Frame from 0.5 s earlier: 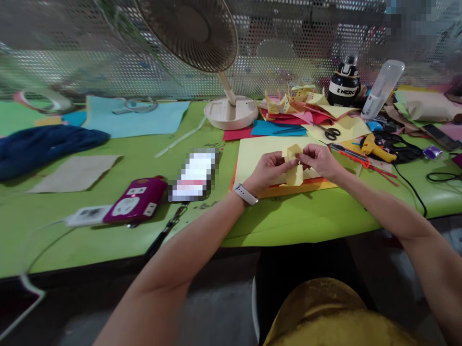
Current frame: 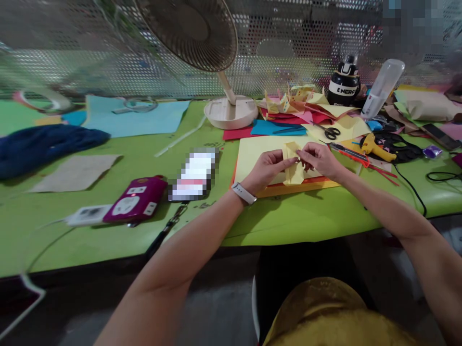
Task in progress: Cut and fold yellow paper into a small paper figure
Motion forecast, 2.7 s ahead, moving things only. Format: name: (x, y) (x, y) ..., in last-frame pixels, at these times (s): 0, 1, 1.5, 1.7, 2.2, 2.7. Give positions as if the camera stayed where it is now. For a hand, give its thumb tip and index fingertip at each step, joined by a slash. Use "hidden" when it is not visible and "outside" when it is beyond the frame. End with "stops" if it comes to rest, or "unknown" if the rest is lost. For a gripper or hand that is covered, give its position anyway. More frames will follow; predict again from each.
folded yellow paper figure: (293, 163) (297, 161) (298, 158) (294, 156) (291, 152) (290, 150)
left hand: (300, 160)/(298, 160) (300, 163)/(294, 166) (299, 165)/(290, 169) (298, 161)/(288, 166) (297, 156)/(286, 163) (295, 155)/(284, 162)

